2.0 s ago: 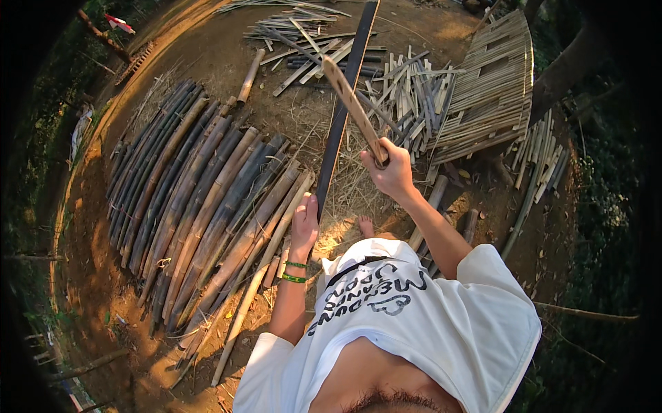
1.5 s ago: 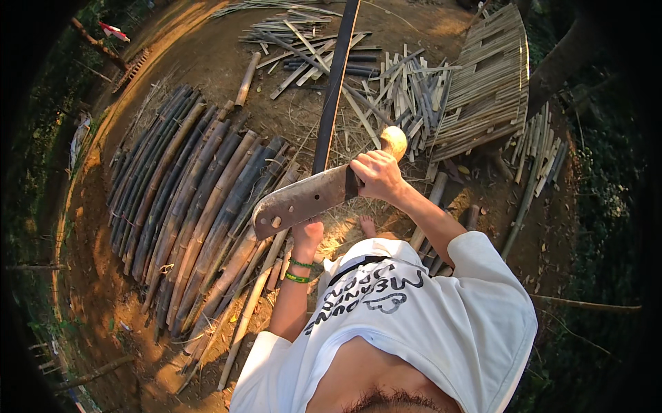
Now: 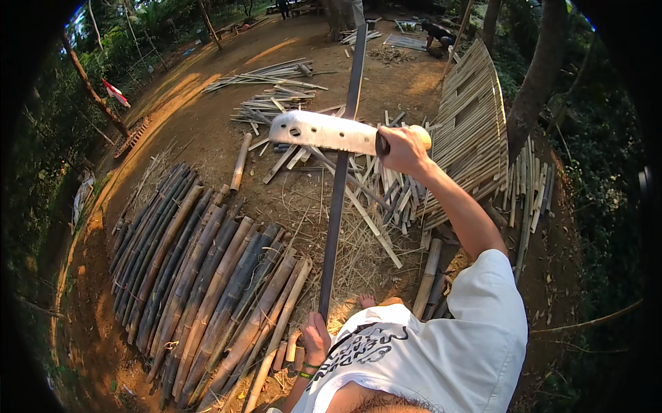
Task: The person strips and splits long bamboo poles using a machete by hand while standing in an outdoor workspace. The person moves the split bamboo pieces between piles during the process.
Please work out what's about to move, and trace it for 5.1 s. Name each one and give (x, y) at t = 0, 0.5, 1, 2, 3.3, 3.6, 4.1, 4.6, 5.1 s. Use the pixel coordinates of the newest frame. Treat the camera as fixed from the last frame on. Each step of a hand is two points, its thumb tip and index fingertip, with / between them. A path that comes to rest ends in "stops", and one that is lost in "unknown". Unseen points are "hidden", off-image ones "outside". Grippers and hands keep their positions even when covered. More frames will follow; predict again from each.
machete with wooden handle: (346, 135) (386, 85) (362, 118) (351, 74) (337, 152) (340, 157) (333, 165) (351, 85) (333, 154)
long split bamboo strip: (339, 186) (334, 178) (331, 185) (328, 182) (329, 193) (328, 198) (320, 206) (330, 203) (318, 202)
left hand: (319, 315)/(320, 323) (317, 311)/(318, 318) (310, 248)/(302, 239) (328, 217)/(334, 219) (327, 206)/(339, 214) (324, 210)/(335, 218) (323, 227)/(333, 233) (331, 235)/(340, 242) (320, 230)/(331, 242)
right hand: (384, 147)/(387, 139) (373, 113)/(378, 118) (335, 152)/(343, 151) (374, 106)/(381, 101) (370, 156)/(371, 147) (368, 165)/(367, 155) (368, 155)/(369, 148) (383, 106)/(384, 100) (368, 150)/(368, 139)

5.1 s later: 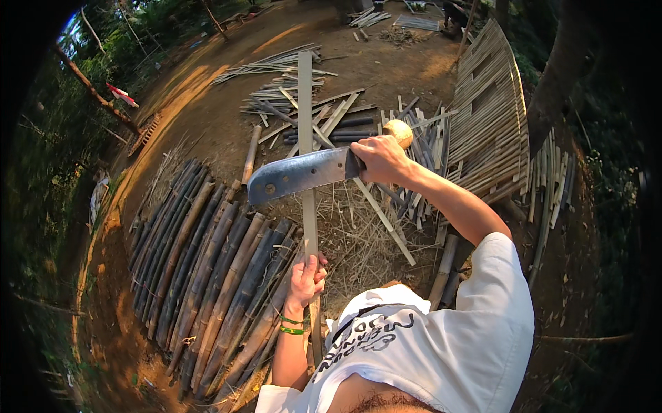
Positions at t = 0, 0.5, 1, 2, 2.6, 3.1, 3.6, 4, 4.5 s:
machete with wooden handle: (326, 167) (324, 152) (314, 144) (319, 134) (312, 147) (361, 135) (498, 164) (594, 294) (582, 340)
long split bamboo strip: (310, 222) (317, 221) (312, 223) (311, 243) (306, 339) (310, 334) (284, 268) (371, 220) (495, 247)
left hand: (312, 254)/(325, 264) (313, 254)/(327, 265) (310, 256)/(319, 275) (307, 252)/(329, 265) (320, 405)/(328, 391) (296, 400)/(291, 392) (189, 319)/(193, 312) (252, 197)/(254, 195) (476, 333)/(474, 269)
right hand: (366, 161)/(366, 149) (362, 153)/(363, 144) (353, 131)/(345, 119) (304, 183)/(315, 178) (286, 172)/(294, 163) (340, 142)/(341, 141) (489, 151)/(479, 139) (601, 277)/(606, 257) (576, 291)/(582, 295)

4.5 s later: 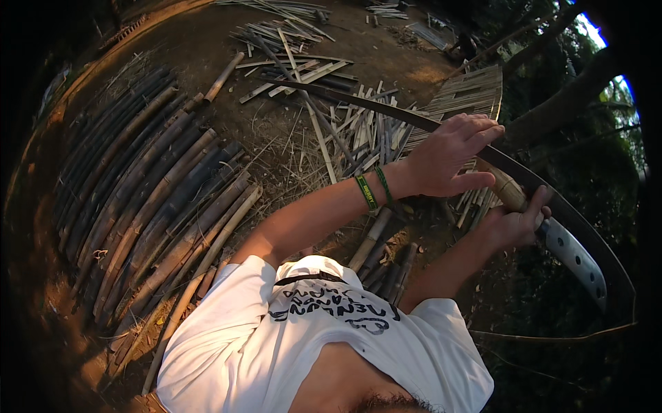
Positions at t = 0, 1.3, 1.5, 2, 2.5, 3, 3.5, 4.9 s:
machete with wooden handle: (548, 229) (210, 165) (200, 208) (216, 191) (226, 206) (227, 197) (225, 170) (200, 209)
long split bamboo strip: (486, 153) (178, 219) (179, 234) (181, 232) (192, 228) (184, 251) (194, 319) (195, 230)
left hand: (492, 179)/(497, 127) (153, 393)/(158, 321) (167, 404)/(169, 343) outside/(167, 356) outside/(197, 375) (166, 381)/(185, 381) (182, 393)/(195, 365) (174, 356)/(183, 289)
right hand: (541, 186)/(542, 199) (240, 207)/(241, 202) (242, 222)/(238, 213) (249, 192)/(248, 186) (265, 209)/(263, 203) (258, 205)/(262, 201) (217, 187)/(219, 191) (231, 248)/(242, 242)

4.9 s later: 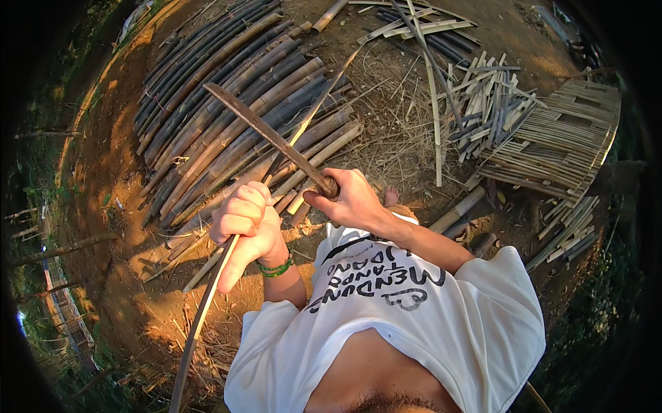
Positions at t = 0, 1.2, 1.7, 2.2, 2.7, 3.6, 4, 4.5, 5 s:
machete with wooden handle: (284, 148) (312, 159) (359, 99) (363, 89) (356, 112) (342, 142) (370, 111) (391, 93) (373, 112)
long split bamboo strip: (271, 172) (295, 164) (306, 150) (317, 144) (309, 169) (300, 175) (313, 175) (326, 164) (304, 165)
left hand: (216, 294)/(243, 231) (238, 301)/(263, 230) (237, 308)/(265, 240) (233, 359)/(257, 296) (212, 380)/(240, 336) (214, 374)/(238, 315) (225, 380)/(249, 317) (224, 377)/(248, 321) (199, 380)/(231, 320)
right hand: (309, 195)/(323, 190) (361, 161)/(359, 154) (377, 134)/(379, 135) (385, 114)/(389, 116) (383, 135)/(386, 135) (382, 168)/(385, 164) (392, 143)/(397, 144) (405, 117)/(408, 118) (374, 139)/(379, 147)

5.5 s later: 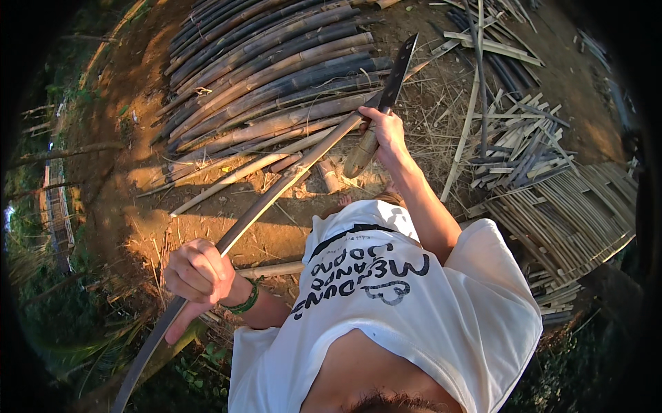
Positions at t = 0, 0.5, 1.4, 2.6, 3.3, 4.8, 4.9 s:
machete with wooden handle: (387, 101) (390, 118) (252, 216) (330, 145) (376, 109) (449, 161) (407, 150)
long split bamboo strip: (284, 183) (289, 204) (295, 211) (294, 193) (297, 184) (290, 191) (293, 191)
left hand: (174, 346)/(199, 297) (230, 324)/(233, 256) (217, 314)/(255, 268) (210, 314)/(248, 260) (206, 313)/(244, 257) (211, 299)/(256, 245) (213, 301)/(258, 247)
right hand: (362, 108)/(367, 113) (363, 124)/(369, 128) (307, 265)/(314, 254) (345, 212)/(351, 203) (361, 160)/(369, 166) (407, 218)/(416, 224) (384, 216)/(396, 220)

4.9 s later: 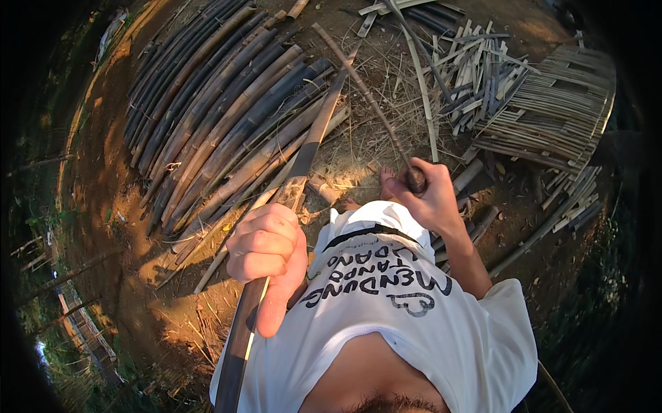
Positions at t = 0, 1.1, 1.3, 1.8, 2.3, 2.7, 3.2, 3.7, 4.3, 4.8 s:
machete with wooden handle: (380, 116) (331, 70) (345, 73) (309, 93) (360, 82) (364, 62) (346, 63) (351, 71) (346, 69) (316, 131)
long split bamboo strip: (292, 193) (265, 124) (269, 121) (264, 107) (273, 103) (282, 87) (278, 94) (314, 76) (284, 129) (236, 222)
left hand: (260, 341)/(283, 264) (154, 265)/(204, 275) (136, 259)/(186, 275) (120, 241)/(179, 255) (135, 222)/(190, 250) (171, 194)/(179, 229) (184, 206)/(181, 228) (298, 181)/(230, 192) (249, 230)/(235, 246) outside/(107, 405)
right hand: (391, 186)/(404, 185) (349, 99)/(353, 100) (364, 96)/(370, 98) (340, 109)/(340, 107) (369, 105)/(373, 109) (379, 84)/(385, 87) (371, 80)/(376, 81) (384, 71)/(387, 69) (337, 58)/(337, 65) (294, 132)/(298, 137)

